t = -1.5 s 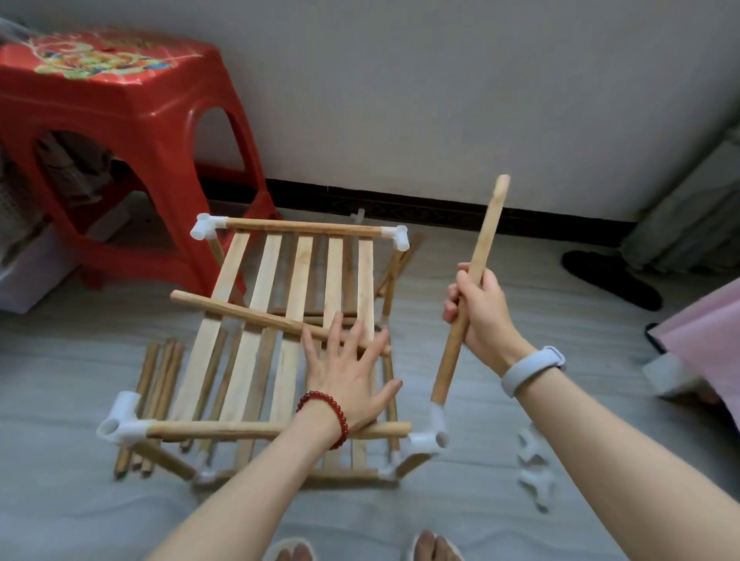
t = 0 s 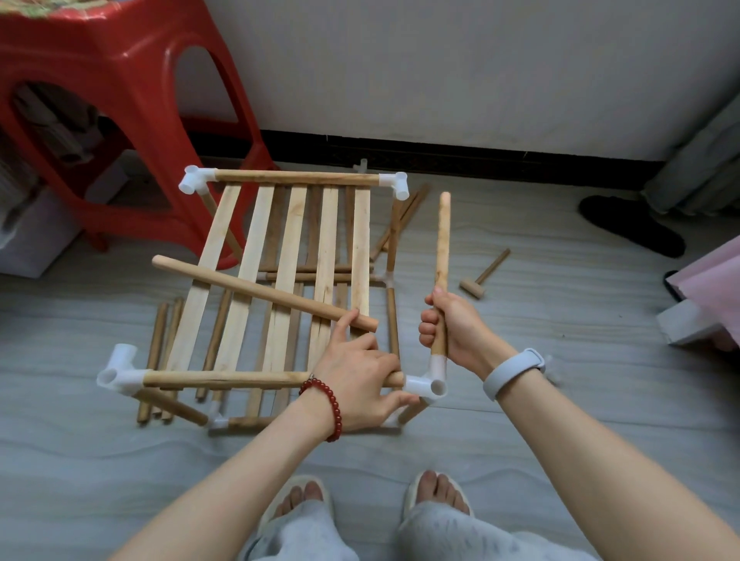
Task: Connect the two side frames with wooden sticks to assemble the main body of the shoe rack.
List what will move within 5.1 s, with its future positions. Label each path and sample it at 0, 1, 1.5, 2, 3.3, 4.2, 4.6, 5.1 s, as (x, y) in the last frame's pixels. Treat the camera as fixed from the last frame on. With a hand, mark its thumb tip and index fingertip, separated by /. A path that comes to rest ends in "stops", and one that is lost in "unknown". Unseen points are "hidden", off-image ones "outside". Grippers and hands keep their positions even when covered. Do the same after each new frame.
slatted wooden shoe rack frame with white connectors: (287, 295) (291, 292) (367, 297) (381, 296) (420, 316) stops
round wooden stick: (442, 278) (444, 280) (467, 208) (444, 195) (453, 213) stops
round wooden stick: (266, 293) (270, 296) (382, 288) (402, 317) (544, 295) (541, 296) (540, 289) (539, 284)
left hand: (424, 390)/(387, 385) (387, 323)/(383, 287) (410, 274)/(396, 239) (319, 205)/(310, 181) (357, 194)/(360, 192) (347, 191)/(355, 189) (345, 190)/(346, 183) (345, 190)/(344, 197)
right hand: (432, 288)/(427, 301) (439, 244)/(432, 252) (446, 197)/(450, 201) (428, 191)/(433, 192) (418, 206)/(421, 208) stops

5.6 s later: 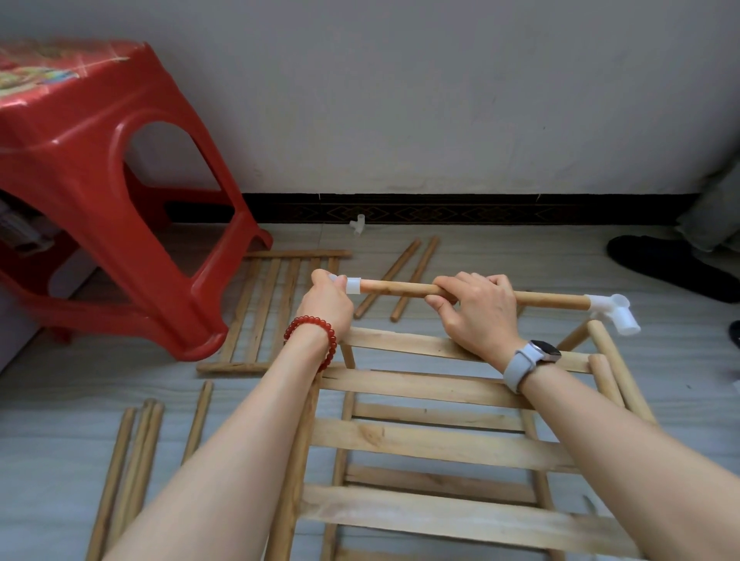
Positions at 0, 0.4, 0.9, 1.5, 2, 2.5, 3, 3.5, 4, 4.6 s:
slatted wooden shoe rack frame with white connectors: (445, 440) (449, 438) (453, 443) (450, 478) (414, 502) outside outside outside outside outside
round wooden stick: (474, 294) (470, 291) (468, 291) (483, 301) (492, 320) (522, 437) (508, 416) (473, 488) (473, 472) (464, 472)
round wooden stick: (610, 393) (615, 388) (692, 546) outside outside outside hidden outside outside hidden
left hand: (337, 274)/(335, 282) (342, 275)/(339, 282) (347, 282)/(330, 259) outside/(520, 471) outside outside outside outside outside outside
right hand: (430, 292)/(433, 291) (423, 281)/(421, 291) (484, 297)/(477, 264) (643, 445)/(603, 462) (609, 471)/(569, 469) outside (640, 489)/(611, 444) outside outside outside

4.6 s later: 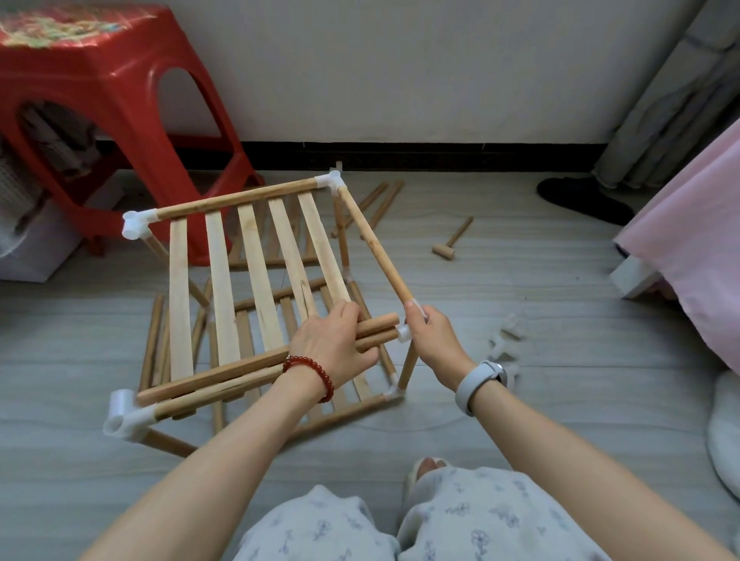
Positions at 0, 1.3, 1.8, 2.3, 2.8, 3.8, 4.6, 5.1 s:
slatted wooden shoe rack frame with white connectors: (266, 307) (257, 305) (252, 294) (251, 295) (251, 291) (246, 288) (283, 285) (286, 284)
round wooden stick: (377, 245) (371, 247) (368, 247) (363, 246) (366, 242) (362, 241) (373, 213) (378, 218)
round wooden stick: (272, 357) (234, 288) (234, 288) (234, 288) (234, 288) (234, 288) (279, 312) (278, 311)
left hand: (380, 342)/(360, 324) (383, 358)/(375, 335) (386, 335)/(361, 346) (390, 337)/(356, 352) (388, 344)/(360, 354) (355, 332)/(352, 319) (293, 354)/(275, 316) (283, 325)/(266, 328)
right hand: (406, 299)/(409, 321) (385, 295)/(394, 310) (381, 290)/(383, 309) (382, 286)/(382, 312) (386, 286)/(378, 309) (387, 297)/(381, 284) (403, 279)/(414, 251) (421, 269)/(425, 277)

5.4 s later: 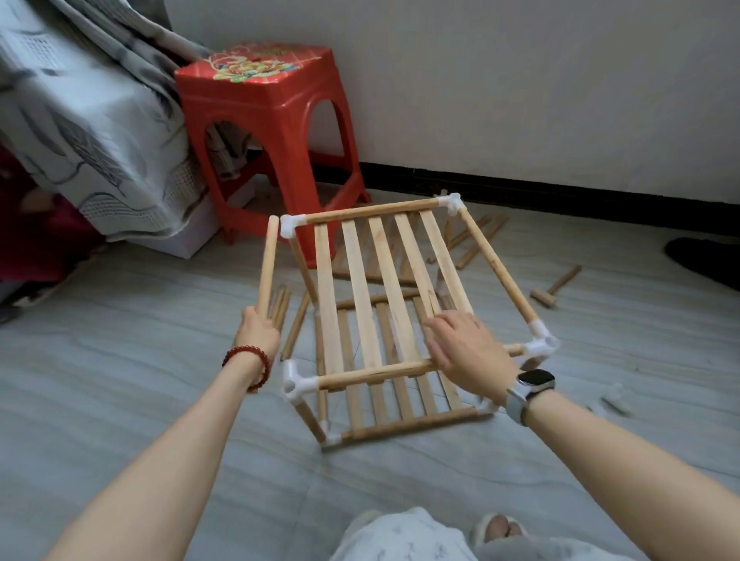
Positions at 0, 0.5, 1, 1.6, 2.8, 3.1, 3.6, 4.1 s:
slatted wooden shoe rack frame with white connectors: (399, 307) (388, 303) (398, 311) (405, 308) (451, 365) (467, 334) (464, 320) (477, 319)
round wooden stick: (498, 266) (482, 268) (490, 265) (499, 244) (320, 398) (355, 412) (370, 410) (378, 409)
round wooden stick: (264, 301) (296, 410) (310, 432) stops
left hand: (264, 320)/(261, 315) (297, 419)/(286, 417) (330, 303)/(332, 300) (480, 328)/(480, 326) (340, 304)/(351, 317) (353, 331)/(365, 332) (364, 315)/(356, 316) (366, 312)/(358, 319)
right hand: (426, 334)/(420, 319) (393, 346)/(386, 326) (465, 326)/(460, 308) (532, 326)/(526, 325) (453, 373)/(406, 350) (516, 358)/(475, 345) (401, 353)/(402, 349) (402, 369)/(414, 367)

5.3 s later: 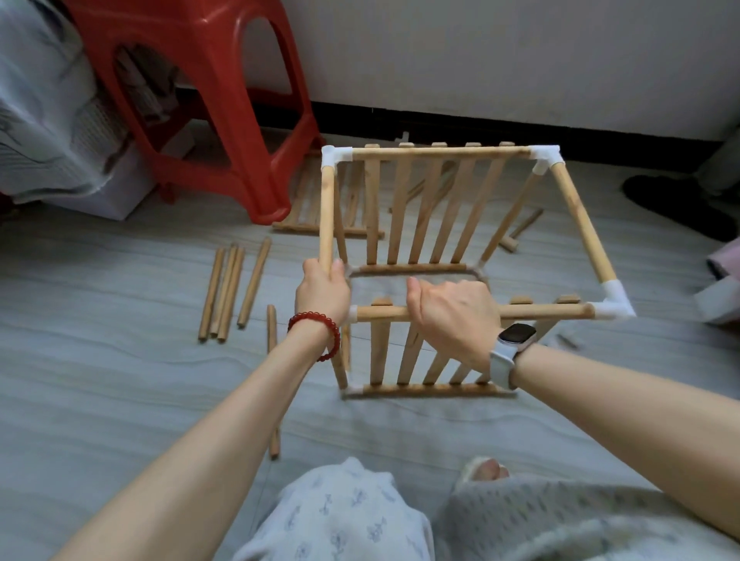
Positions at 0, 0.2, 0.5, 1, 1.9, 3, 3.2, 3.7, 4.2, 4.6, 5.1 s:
slatted wooden shoe rack frame with white connectors: (445, 266) (447, 265) (448, 272) (394, 292) (425, 279) (417, 252) (417, 252) (417, 252) (412, 257) (411, 254) (405, 249)
round wooden stick: (339, 361) (338, 356) (337, 356) (305, 189) (351, 173) (370, 145) stops
round wooden stick: (273, 382) (273, 382) (273, 382) (273, 382) (273, 382) (232, 314) (195, 296) (220, 262) (514, 177) (526, 323) (481, 318)
left hand: (330, 255)/(327, 269) (329, 244)/(327, 260) (336, 255)/(340, 273) (308, 208)/(282, 162) (302, 235)/(301, 221) (244, 316)/(245, 297) (234, 278)/(243, 264) (313, 246)/(322, 227) (398, 345)/(384, 302) (334, 320)/(337, 306) (322, 283)/(299, 251)
right hand: (407, 280)/(426, 305) (401, 273)/(419, 293) (403, 292)/(408, 283) (445, 149)/(445, 158) (359, 291)/(347, 252) (371, 243)/(365, 220) (360, 246)/(334, 207) (374, 255)/(356, 210) (519, 236)/(527, 243) (439, 308)/(440, 305) (395, 317)/(399, 309)

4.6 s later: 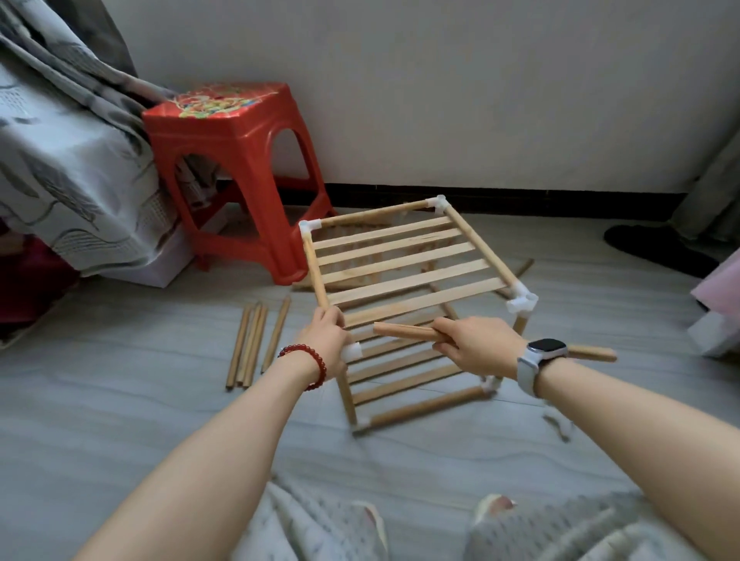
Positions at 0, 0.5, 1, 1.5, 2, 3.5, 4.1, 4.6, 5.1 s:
slatted wooden shoe rack frame with white connectors: (410, 301) (406, 297) (409, 294) (403, 299) (386, 303) (378, 297) (383, 302) (380, 297) (372, 301)
round wooden stick: (373, 213) (375, 213) (375, 213) (377, 214) (376, 214) (371, 213) (374, 214) (385, 212) (396, 215)
round wooden stick: (495, 341) (449, 335) (428, 311) (427, 303) (446, 306) (447, 314) (433, 320) (411, 322) (380, 331)
left hand: (345, 354)/(347, 343) (335, 324)/(316, 299) (321, 314)/(309, 301) (339, 310)/(329, 284) (472, 290)/(483, 262) (507, 329)/(498, 333) (504, 338)/(478, 345) (486, 354)/(457, 353) (489, 377)/(453, 368)
right hand: (430, 338)/(432, 336) (394, 348)/(398, 342) (378, 343)/(388, 346) (404, 319)/(407, 325) (500, 303)/(497, 315) (516, 306)/(523, 321) (533, 295)/(504, 318) (505, 310)/(476, 319) (451, 309)/(454, 323)

